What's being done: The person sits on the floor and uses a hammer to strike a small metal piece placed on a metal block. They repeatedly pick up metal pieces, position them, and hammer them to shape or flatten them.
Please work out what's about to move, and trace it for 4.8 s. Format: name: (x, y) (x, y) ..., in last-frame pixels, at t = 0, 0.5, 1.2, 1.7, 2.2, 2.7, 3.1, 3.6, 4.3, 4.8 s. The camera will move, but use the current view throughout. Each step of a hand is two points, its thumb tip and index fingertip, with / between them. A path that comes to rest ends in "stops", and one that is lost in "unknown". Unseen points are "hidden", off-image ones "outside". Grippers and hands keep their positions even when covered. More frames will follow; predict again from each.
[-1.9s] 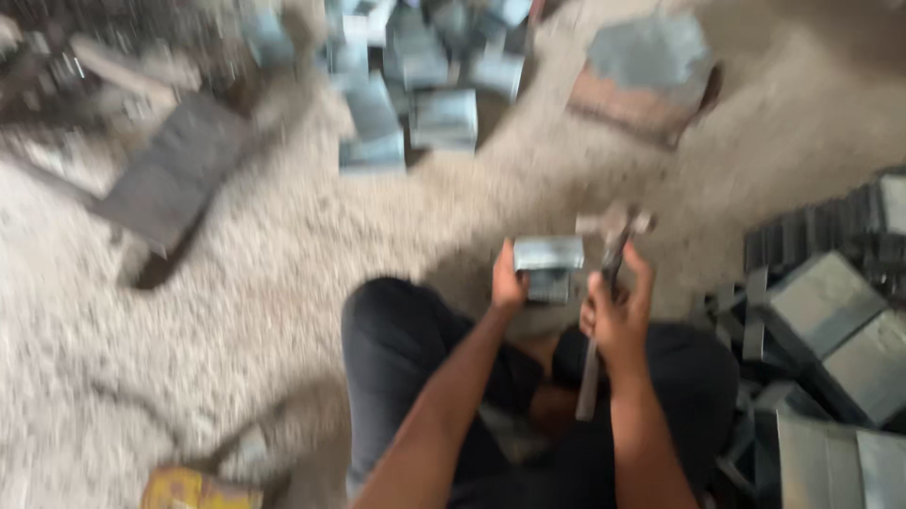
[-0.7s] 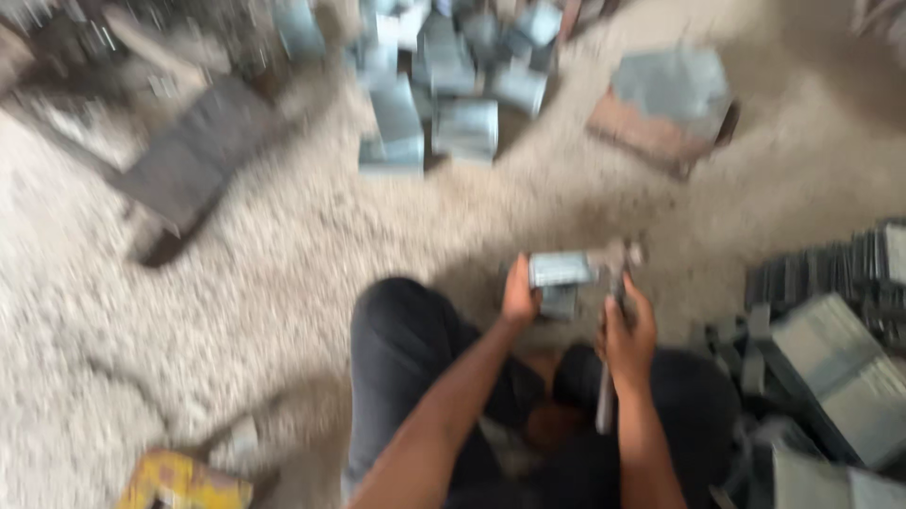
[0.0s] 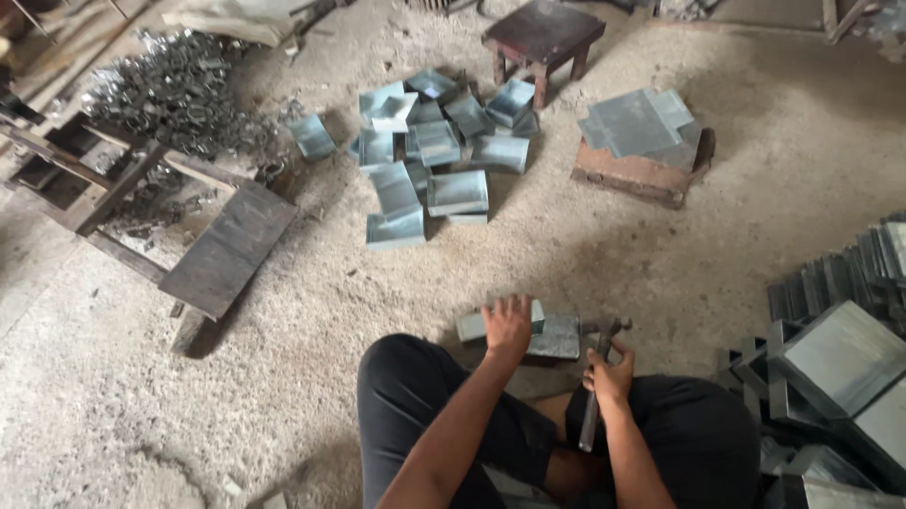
ball-peen hammer: (599, 361) (585, 360) (581, 360) (576, 359) (585, 321) (567, 334) (570, 324) (527, 311) (568, 312) (579, 364)
small sheet-metal tray: (501, 322) (502, 324) (506, 323) (507, 321) (503, 320) (503, 319) (540, 300) (552, 302) (544, 297) (510, 335)
left hand: (522, 316)/(525, 296) (518, 322)/(518, 290) (523, 318)/(523, 305) (521, 317)/(524, 302) (521, 313)/(521, 303) (523, 310)/(523, 300) (516, 317)/(515, 294) (524, 315)/(517, 290) (517, 313)/(513, 289) (492, 321)/(483, 299)
right hand: (588, 354)/(611, 344) (576, 356)/(593, 338) (571, 355)/(589, 329) (567, 345)/(581, 326) (577, 326)/(591, 300) (564, 331)/(575, 306) (565, 339)/(582, 310) (520, 320)/(523, 295) (560, 316)/(566, 295) (574, 358)/(580, 343)

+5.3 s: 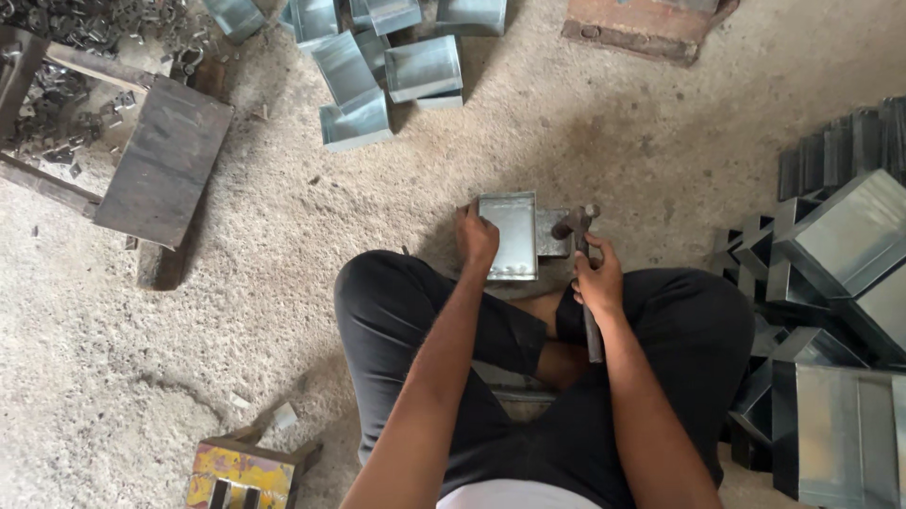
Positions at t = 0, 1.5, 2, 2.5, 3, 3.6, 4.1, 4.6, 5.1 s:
ball-peen hammer: (583, 257) (548, 286) (559, 269) (565, 271) (552, 268) (531, 261) (547, 254) (577, 278) (580, 269)
small sheet-metal tray: (507, 236) (542, 225) (543, 219) (547, 225) (547, 218) (544, 213) (538, 212) (510, 235) (517, 263)
left hand: (481, 222)/(477, 199) (560, 226)/(572, 203) (551, 219)/(567, 192) (552, 219)/(574, 194) (552, 207)/(575, 188) (564, 210)/(574, 191) (559, 226)/(562, 185) (478, 223)/(462, 206) (489, 243)/(499, 219)
right hand: (576, 257)/(581, 239) (541, 274)/(552, 271) (553, 254)/(560, 255) (555, 253)/(564, 255) (545, 256)/(555, 255) (530, 262)/(537, 261) (545, 254)/(556, 255) (580, 260)/(571, 273) (571, 261)/(592, 239)

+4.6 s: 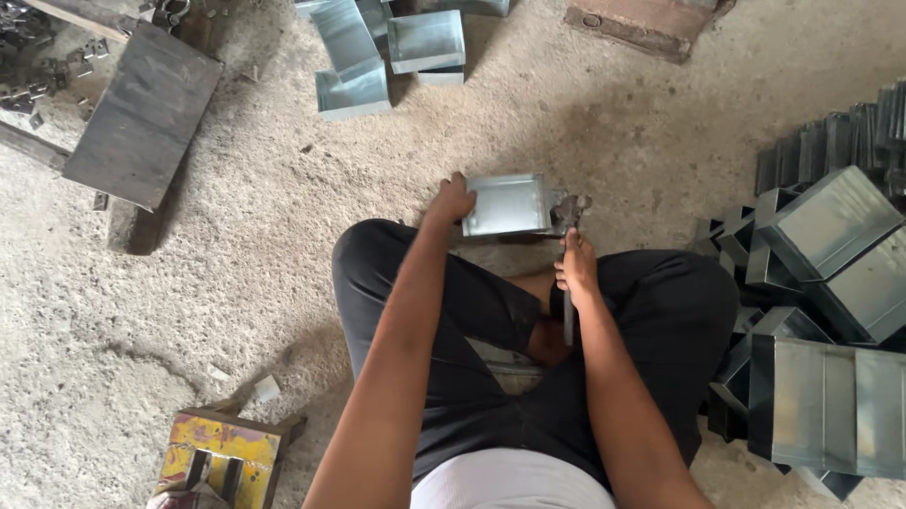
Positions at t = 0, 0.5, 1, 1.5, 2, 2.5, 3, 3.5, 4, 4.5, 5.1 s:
ball-peen hammer: (571, 247) (578, 236) (580, 224) (592, 225) (603, 224) (596, 242) (594, 239) (589, 249) (522, 215) (572, 213) (578, 246)
small sheet-metal tray: (505, 204) (512, 230) (521, 219) (524, 211) (512, 199) (519, 201) (518, 206) (554, 174) (537, 175) (532, 179) (506, 230)
left hand: (474, 190)/(458, 172) (486, 209)/(497, 186) (489, 202)/(491, 184) (519, 203)/(513, 176) (531, 183)/(520, 183) (540, 184)/(521, 199) (540, 184)/(523, 198) (520, 171)/(515, 187) (496, 176)/(503, 192) (514, 184)/(505, 190) (514, 209)/(522, 194)
right hand: (574, 229)/(565, 242) (570, 227)/(591, 207) (571, 220)/(585, 200) (585, 227)/(598, 214) (598, 218)/(614, 203) (588, 240)/(605, 222) (584, 238)/(598, 217) (578, 254)/(602, 226) (519, 234)/(525, 208) (564, 219)/(573, 198) (570, 242)/(581, 226)

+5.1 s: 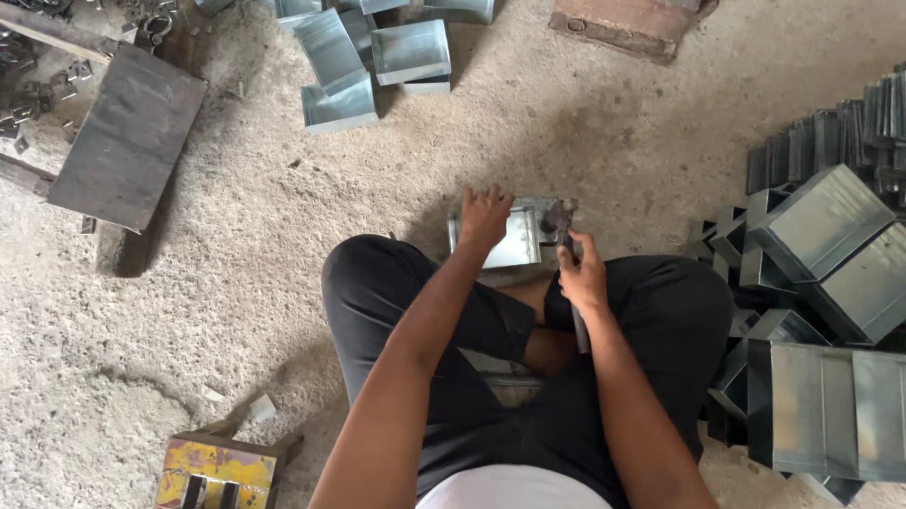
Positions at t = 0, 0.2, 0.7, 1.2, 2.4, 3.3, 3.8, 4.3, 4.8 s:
ball-peen hammer: (569, 252) (569, 243) (573, 238) (582, 219) (521, 189) (567, 200) (580, 249) (600, 230) (579, 240)
small sheet-metal tray: (495, 236) (498, 239) (494, 217) (497, 208) (545, 173) (495, 201) (497, 185) (493, 206) (538, 179)
left hand: (503, 215)/(510, 199) (501, 215)/(517, 197) (507, 204)/(523, 185) (518, 198)/(517, 191) (519, 204)/(509, 184) (511, 193)/(513, 181) (533, 218)/(521, 201) (525, 187)/(517, 195) (501, 175)/(505, 179)
right hand: (560, 247)/(571, 231) (560, 245)/(575, 226) (565, 236)/(577, 216) (576, 220)/(586, 199) (511, 209)/(515, 180) (561, 206)/(568, 186) (570, 247)/(581, 230) (585, 244)/(605, 221) (572, 253)/(590, 225)

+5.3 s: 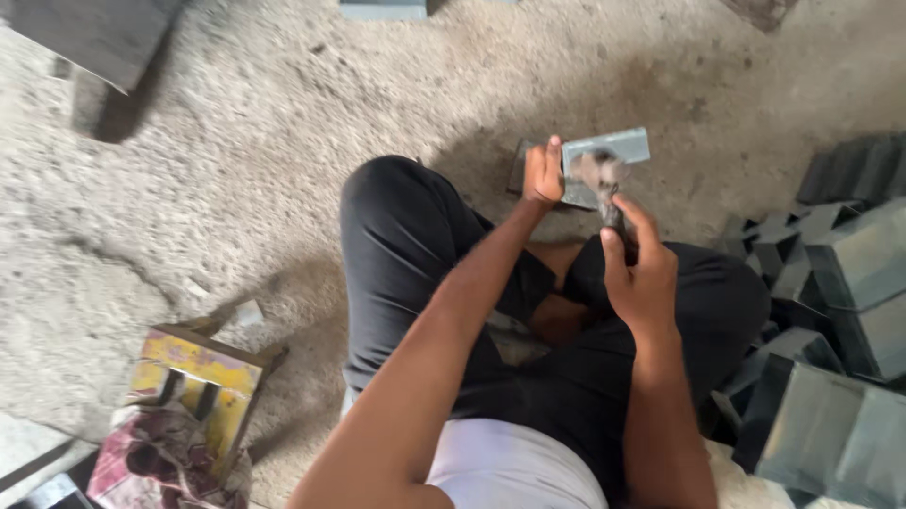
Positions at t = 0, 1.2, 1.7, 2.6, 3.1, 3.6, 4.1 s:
ball-peen hammer: (612, 215) (635, 227) (637, 250) (634, 270) (611, 229) (584, 223) (571, 219)
small sheet-metal tray: (604, 153) (544, 183) (544, 196) (535, 165) (505, 128) (531, 144) (538, 149)
left hand: (550, 135)/(554, 155) (571, 167)/(586, 138) (565, 194)/(588, 158) (497, 137)/(497, 116) (506, 165)/(469, 138) (512, 153)/(517, 143) (518, 152)/(522, 136)
right hand: (609, 228)/(627, 202) (620, 229)/(639, 212) (619, 247)/(637, 230) (625, 251)/(646, 234) (596, 229)/(616, 203) (573, 226)/(593, 202) (558, 217)/(568, 196)

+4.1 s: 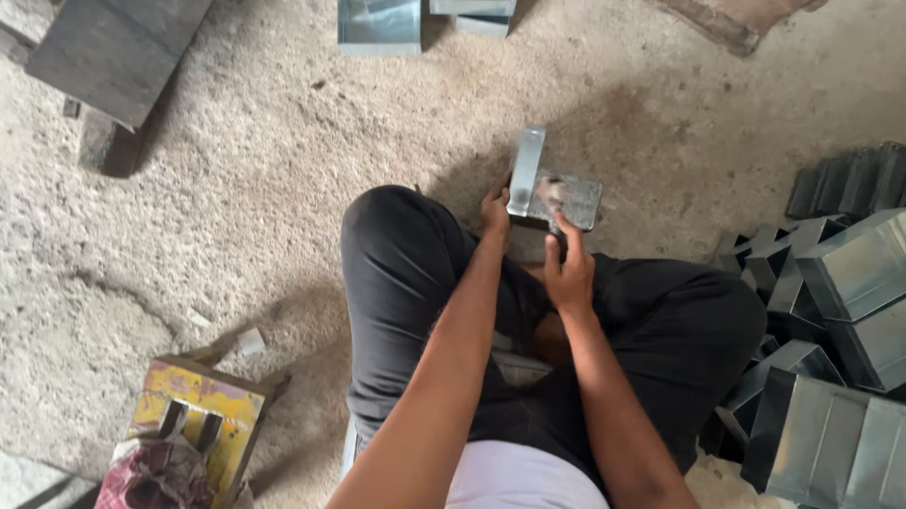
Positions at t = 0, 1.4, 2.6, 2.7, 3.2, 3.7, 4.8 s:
ball-peen hammer: (558, 229) (603, 249) (595, 279) (595, 279) (579, 261) (644, 250) (760, 240)
small sheet-metal tray: (525, 171) (499, 168) outside outside outside hidden hidden
small sheet-metal tray: (859, 264) (859, 264) (660, 173) (581, 188) (514, 200) (531, 212) (557, 191)
left hand: (507, 174)/(510, 160) (496, 180)/(477, 180) (516, 165)/(513, 153) (518, 167)/(518, 147) (551, 208)/(541, 161) (533, 188)/(555, 172) (580, 197)/(584, 183)
right hand: (547, 231)/(555, 210) (585, 242)/(598, 229) (665, 230)/(668, 228) (616, 238)/(615, 235) (562, 260)/(592, 234) (617, 259)/(657, 230) (705, 259)/(766, 232)

